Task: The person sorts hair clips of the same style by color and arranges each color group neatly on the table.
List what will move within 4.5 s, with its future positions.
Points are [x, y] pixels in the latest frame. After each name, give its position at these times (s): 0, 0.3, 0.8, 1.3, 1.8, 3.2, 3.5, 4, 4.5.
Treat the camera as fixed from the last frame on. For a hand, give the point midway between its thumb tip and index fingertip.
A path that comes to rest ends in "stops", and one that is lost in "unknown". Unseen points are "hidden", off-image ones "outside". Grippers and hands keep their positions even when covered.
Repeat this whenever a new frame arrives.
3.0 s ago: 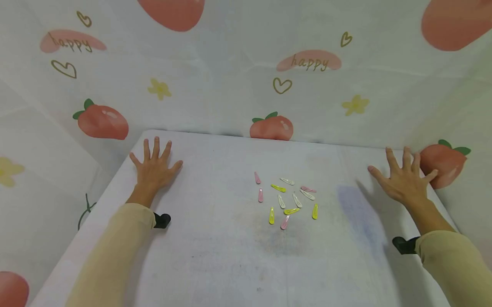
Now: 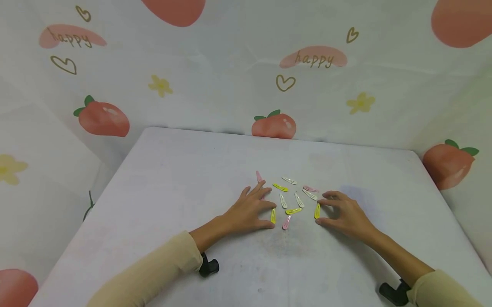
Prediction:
yellow hair clip: [273, 217] [261, 209] [230, 198] [217, 196] stops
yellow hair clip: [281, 188] [281, 188] [281, 188] [281, 188] [281, 188] [282, 187] [282, 187] [273, 185] [240, 189]
left hand: [273, 218] [261, 211] [228, 200] [214, 198] [225, 190] [281, 189] [282, 188] [273, 188] [239, 192]

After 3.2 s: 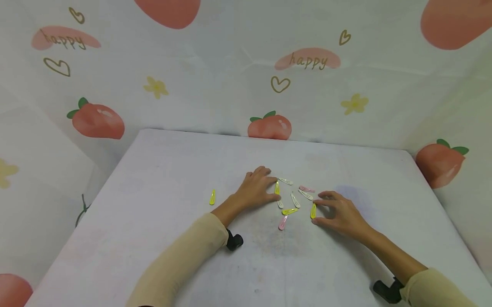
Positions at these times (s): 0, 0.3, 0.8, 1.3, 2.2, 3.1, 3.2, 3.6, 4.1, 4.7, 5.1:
yellow hair clip: [278, 188] [278, 188] [269, 186] [236, 190] [223, 197] stops
yellow hair clip: [289, 211] [289, 211] [289, 211] [289, 211] [289, 211] [289, 211] [289, 211] [290, 212] [292, 212] [286, 207] [248, 196]
left hand: [277, 189] [278, 189] [269, 189] [235, 193] [222, 200] [274, 217] [277, 217] [283, 219] [290, 214] [285, 208] [248, 197]

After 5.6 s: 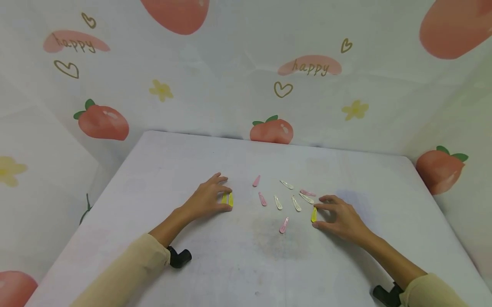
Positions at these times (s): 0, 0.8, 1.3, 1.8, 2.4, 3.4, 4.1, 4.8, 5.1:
yellow hair clip: [314, 216] [285, 203] [242, 200] [238, 202] stops
right hand: [313, 217] [283, 203] [240, 201] [234, 204] [259, 196] [310, 200] [308, 193] stops

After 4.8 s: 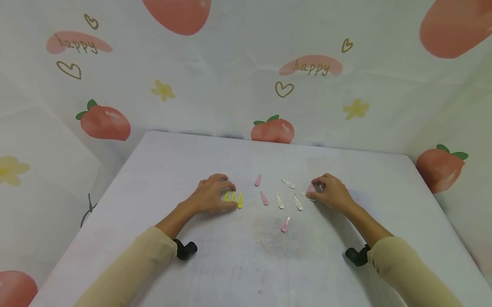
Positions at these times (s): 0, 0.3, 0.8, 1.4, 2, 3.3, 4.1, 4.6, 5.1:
pink hair clip: [258, 181] [258, 181] [259, 180] [256, 183] [220, 205] [212, 222] stops
left hand: [234, 199] [245, 190] [259, 181] [256, 183] [220, 208] [247, 200] [262, 200] [264, 199] [260, 204]

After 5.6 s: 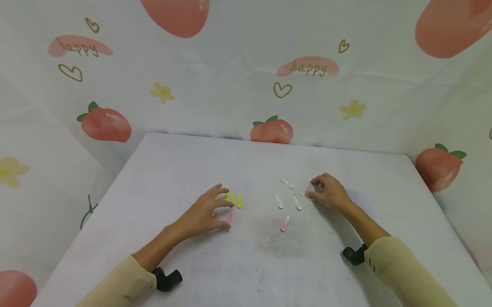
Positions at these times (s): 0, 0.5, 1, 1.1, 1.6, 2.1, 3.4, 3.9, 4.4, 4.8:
pink hair clip: [230, 217] [219, 223] stops
pink hair clip: [284, 225] [284, 225] [284, 225] [284, 225] [284, 225] [284, 225] [241, 221] [231, 223] stops
pink hair clip: [310, 188] [310, 188] [311, 188] [311, 188] [310, 188] [310, 188] [310, 188] [310, 189] [270, 207] [245, 221]
left hand: [230, 219] [218, 225] [219, 225] [219, 224] [239, 222] [284, 225] [242, 225] [231, 226] stops
right hand: [309, 190] [309, 190] [309, 190] [309, 190] [309, 190] [309, 189] [309, 189] [310, 190] [268, 209] [240, 224]

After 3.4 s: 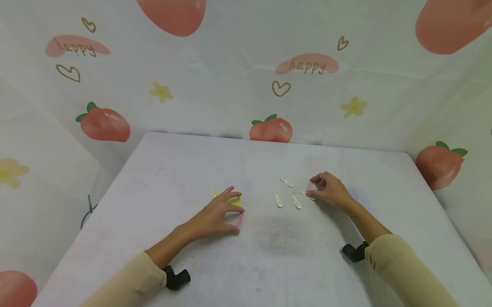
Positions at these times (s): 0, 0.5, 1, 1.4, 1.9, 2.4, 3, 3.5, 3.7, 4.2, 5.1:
pink hair clip: [240, 221] [230, 222] stops
pink hair clip: [310, 187] [309, 188] [269, 207] [244, 220] [237, 222] stops
left hand: [241, 224] [230, 226] [229, 225] [229, 225] [229, 225] [229, 226] [229, 225] [229, 225] [229, 226] [231, 224] [275, 203]
right hand: [309, 188] [309, 189] [267, 208] [239, 224] [233, 225] [256, 217] [308, 202] [307, 202] stops

